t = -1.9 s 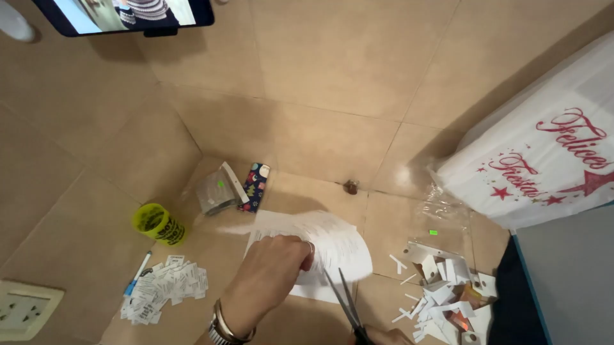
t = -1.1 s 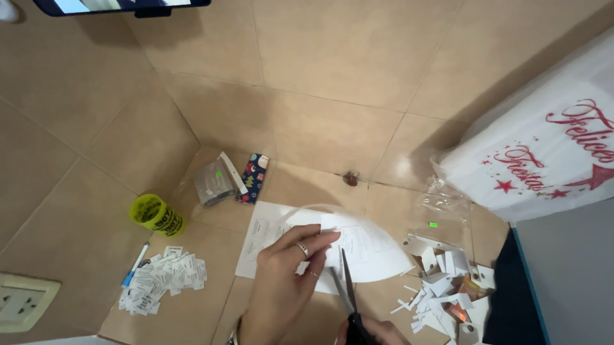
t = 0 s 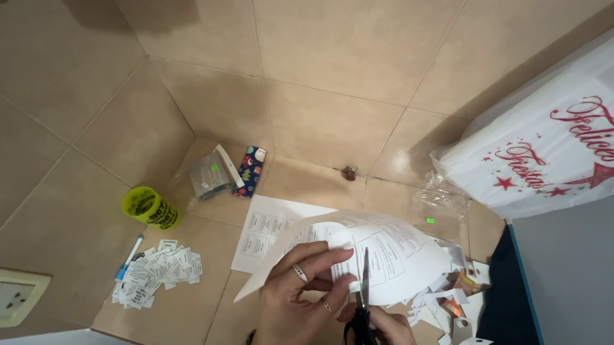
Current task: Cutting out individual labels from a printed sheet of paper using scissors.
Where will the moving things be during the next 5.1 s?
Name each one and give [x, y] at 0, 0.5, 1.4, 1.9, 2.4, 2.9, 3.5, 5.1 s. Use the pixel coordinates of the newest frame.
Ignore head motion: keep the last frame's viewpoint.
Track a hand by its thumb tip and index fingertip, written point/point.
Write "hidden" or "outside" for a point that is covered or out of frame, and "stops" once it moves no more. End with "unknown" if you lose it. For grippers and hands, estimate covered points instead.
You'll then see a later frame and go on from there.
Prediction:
printed label sheet, partly cut: [374, 249] [374, 251] [374, 247] [375, 244] [373, 242] [373, 238] [370, 237] [359, 226]
left hand: [349, 278]/[348, 252] [351, 283]/[349, 256] [353, 284]/[349, 258] [352, 285]/[348, 259] [352, 287]/[348, 259] [352, 287]/[346, 261] [352, 287]/[346, 260] [349, 291]/[348, 265]
right hand: [346, 329]/[343, 323] [349, 326]/[345, 332] [353, 323]/[346, 334] [352, 324]/[347, 336] [355, 325]/[347, 336] [358, 329]/[348, 337] [356, 328]/[350, 339] [357, 322]/[349, 339]

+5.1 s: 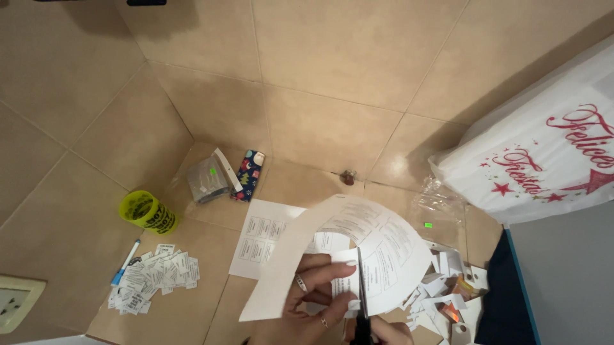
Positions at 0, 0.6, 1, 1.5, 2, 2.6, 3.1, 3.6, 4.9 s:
black-handled scissors: [363, 311] [332, 286] [313, 277] [336, 273] [393, 263] [345, 310] stops
printed label sheet, partly cut: [360, 235] [326, 229] [328, 242] stops
small cut-out paper label: hidden hidden [299, 261] [311, 277] [330, 279] [324, 284] stops
left hand: [348, 298]/[348, 272] [318, 271]/[319, 251] [302, 265]/[303, 252] [306, 278]/[301, 276] [326, 285]/[321, 259] [329, 288]/[310, 260] [330, 290]/[314, 264] stops
right hand: [357, 329]/outside [322, 311]/[321, 307] [305, 293]/[308, 301] [319, 286]/[320, 280] [351, 279]/[365, 264] [330, 327]/[323, 323] [334, 323]/[331, 333] stops

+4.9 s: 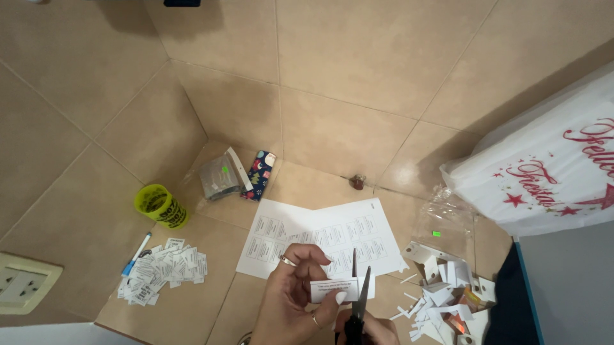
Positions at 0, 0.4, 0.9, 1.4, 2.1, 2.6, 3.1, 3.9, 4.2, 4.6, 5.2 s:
black-handled scissors: [356, 314] [355, 313] [355, 311] [358, 302] [398, 313] [407, 311] [423, 306] [428, 307] [426, 303] [413, 310] [383, 305]
small cut-out paper label: [335, 290] [334, 289] [334, 290] [339, 281] [393, 292] [368, 300] [380, 297] [381, 296] [375, 288] [357, 304] [350, 292]
left hand: [339, 293]/[326, 266] [338, 293]/[324, 266] [339, 293]/[326, 266] [342, 284]/[331, 259] [393, 299]/[393, 279] [370, 305]/[376, 291] [171, 88]/[125, 44] [215, 140]/[190, 91] [322, 276]/[329, 239] [345, 310]/[345, 298] [349, 299]/[344, 297]
right hand: [345, 325]/[336, 335] [346, 319]/[337, 336] [346, 327]/[338, 336] [342, 327]/[342, 330] [385, 319]/[377, 327] [378, 318]/[386, 310] [383, 309]/[398, 306] [383, 306]/[400, 302] [378, 302]/[396, 297] [365, 318]/[382, 303] [357, 327]/[354, 311]

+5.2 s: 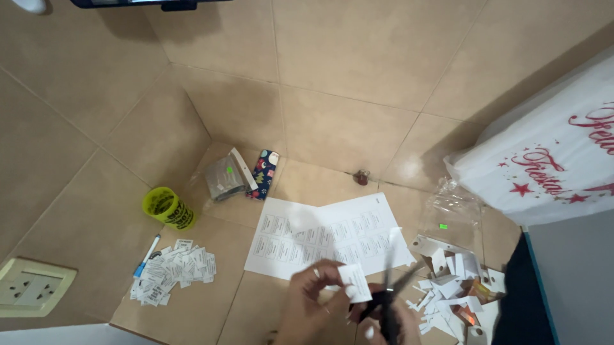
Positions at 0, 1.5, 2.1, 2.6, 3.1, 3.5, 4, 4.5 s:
black-handled scissors: [388, 295] [369, 312] [368, 311] [367, 310] [366, 310] [365, 309] [363, 309] [405, 306]
small cut-out paper label: [354, 283] [354, 284] [353, 284] [352, 283] [351, 283] [351, 283] [351, 281] [336, 251]
left hand: [354, 290]/[348, 288] [352, 290]/[337, 294] [350, 290]/[337, 293] [349, 290]/[336, 292] [350, 291]/[336, 293] [347, 293]/[338, 290] [349, 289]/[338, 286] [336, 259]/[329, 254]
right hand: [363, 317]/[359, 302] [356, 335]/[355, 333] [356, 335]/[356, 335] [348, 335]/[359, 337] [349, 334]/[358, 338] [350, 333]/[358, 340] [347, 336]/[357, 340] [404, 312]/[380, 306]

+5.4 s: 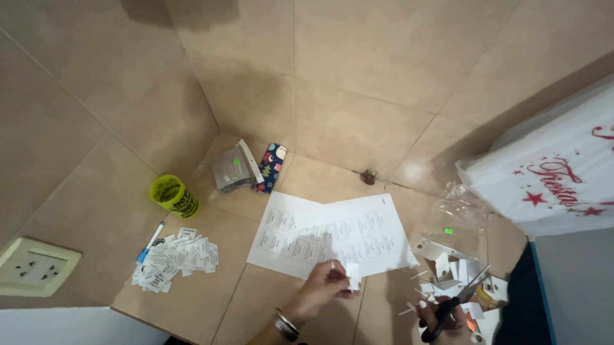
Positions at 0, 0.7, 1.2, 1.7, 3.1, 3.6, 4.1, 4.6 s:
black-handled scissors: [455, 302] outside [416, 305] [409, 298] [385, 290] [388, 298] [391, 309] [396, 326]
printed label sheet, partly cut: [349, 236] [349, 236] [349, 236] [349, 236] [366, 233] [338, 200] [360, 215] [374, 223]
left hand: [351, 280]/[346, 279] [431, 303]/[436, 305] [192, 256]/[192, 251] [307, 239]/[307, 224] [335, 223]/[350, 206] [319, 246]/[324, 215] [351, 295]/[343, 271] [361, 299]/[347, 282]
right hand: [422, 303]/[435, 302] [473, 329]/[484, 328] [423, 303]/[404, 301] [389, 300]/[394, 290] [378, 290]/[374, 287] unknown

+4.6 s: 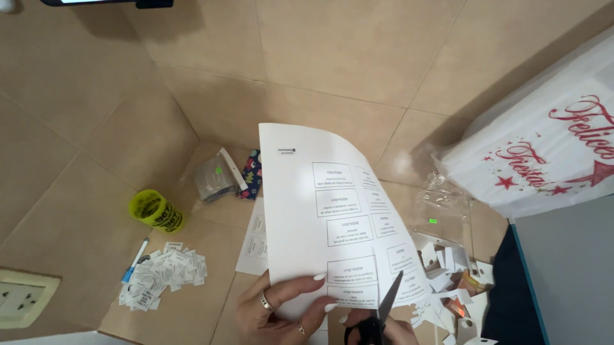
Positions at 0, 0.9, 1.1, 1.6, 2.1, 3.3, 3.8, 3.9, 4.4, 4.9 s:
black-handled scissors: [377, 319] [376, 316] [377, 316] [376, 316] [376, 315] [376, 314] [354, 314] [366, 311] [436, 292] [451, 277]
printed label sheet, partly cut: [336, 220] [331, 219] [330, 218] [330, 217] [331, 217] [341, 211] [362, 209] [356, 202] [378, 265] [351, 272]
left hand: [334, 297]/[318, 282] [333, 294]/[318, 279] [335, 295]/[318, 281] [332, 298]/[316, 282] [333, 298]/[317, 282] [333, 297]/[317, 282] [320, 270]/[317, 244] [307, 254]/[315, 235] [330, 300]/[338, 303] [244, 259]/[271, 206]
right hand: [351, 333]/[345, 328] [353, 333]/[352, 337] [355, 331]/[351, 338] [353, 329]/[352, 340] [360, 322]/[353, 342] [359, 331]/[351, 341] [361, 330]/[361, 334] unknown

